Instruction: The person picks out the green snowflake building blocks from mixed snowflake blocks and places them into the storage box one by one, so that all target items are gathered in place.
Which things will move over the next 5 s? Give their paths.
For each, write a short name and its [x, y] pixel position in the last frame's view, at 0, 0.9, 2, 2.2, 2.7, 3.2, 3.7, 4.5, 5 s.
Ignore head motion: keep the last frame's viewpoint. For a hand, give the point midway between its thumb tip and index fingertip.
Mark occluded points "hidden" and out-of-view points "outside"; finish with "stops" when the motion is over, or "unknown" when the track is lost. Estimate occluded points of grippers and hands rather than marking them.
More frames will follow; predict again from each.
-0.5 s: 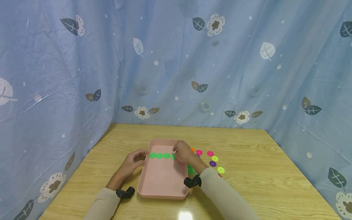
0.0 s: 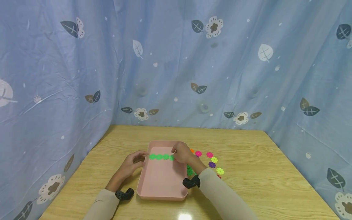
green snowflake block: hidden hidden [209, 177] [209, 177] [208, 176] [208, 175] [204, 170] [190, 155] [183, 153]
right hand: [174, 155] [180, 153] [207, 169] [209, 175] [210, 177] [211, 177] [206, 172] [191, 155] [183, 152]

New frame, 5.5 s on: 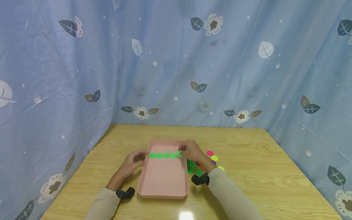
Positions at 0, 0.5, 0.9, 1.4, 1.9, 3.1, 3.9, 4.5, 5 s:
green snowflake block: [189, 164] [189, 164] [189, 164] [189, 164] [189, 164] hidden [189, 164] [189, 158] [183, 153]
right hand: [181, 153] [182, 154] [182, 154] [179, 152] [184, 148] [186, 161] [188, 164] [190, 155] [184, 152]

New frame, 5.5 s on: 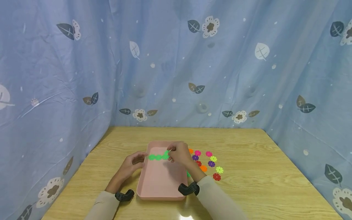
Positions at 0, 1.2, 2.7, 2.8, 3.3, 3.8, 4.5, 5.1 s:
green snowflake block: [167, 153] [150, 163] stops
right hand: [168, 153] [153, 162] [174, 148] [177, 149] [186, 148] [189, 155] [189, 158] [189, 159]

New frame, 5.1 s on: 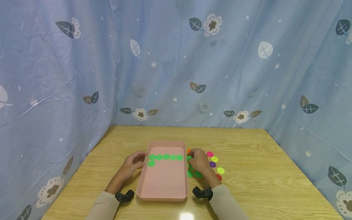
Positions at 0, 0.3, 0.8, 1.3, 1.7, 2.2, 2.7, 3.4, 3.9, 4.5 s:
green snowflake block: [189, 158] [188, 157] [186, 150] [176, 149] [166, 152] [160, 158] [158, 163] stops
right hand: [190, 159] [190, 157] [189, 149] [177, 149] [168, 152] [162, 158] [160, 161] [163, 159] [167, 155] [183, 153]

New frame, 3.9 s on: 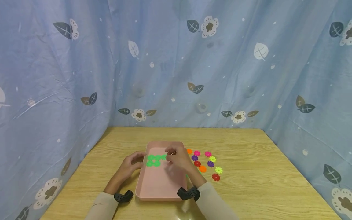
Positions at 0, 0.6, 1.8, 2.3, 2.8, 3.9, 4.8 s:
green snowflake block: [191, 167] [191, 167] [190, 165] [190, 164] [189, 161] [173, 160] [165, 165]
right hand: [166, 155] [182, 153] [190, 167] [191, 166] [189, 163] [175, 161] [169, 164]

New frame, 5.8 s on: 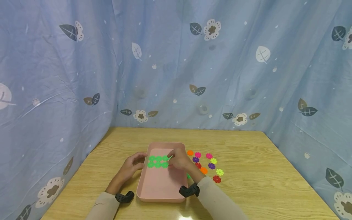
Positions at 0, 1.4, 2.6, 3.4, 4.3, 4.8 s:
green snowflake block: [189, 177] [189, 177] [190, 175] [189, 165] [177, 158] [173, 163]
right hand: [168, 161] [190, 167] [190, 177] [192, 166] [180, 157] [177, 163]

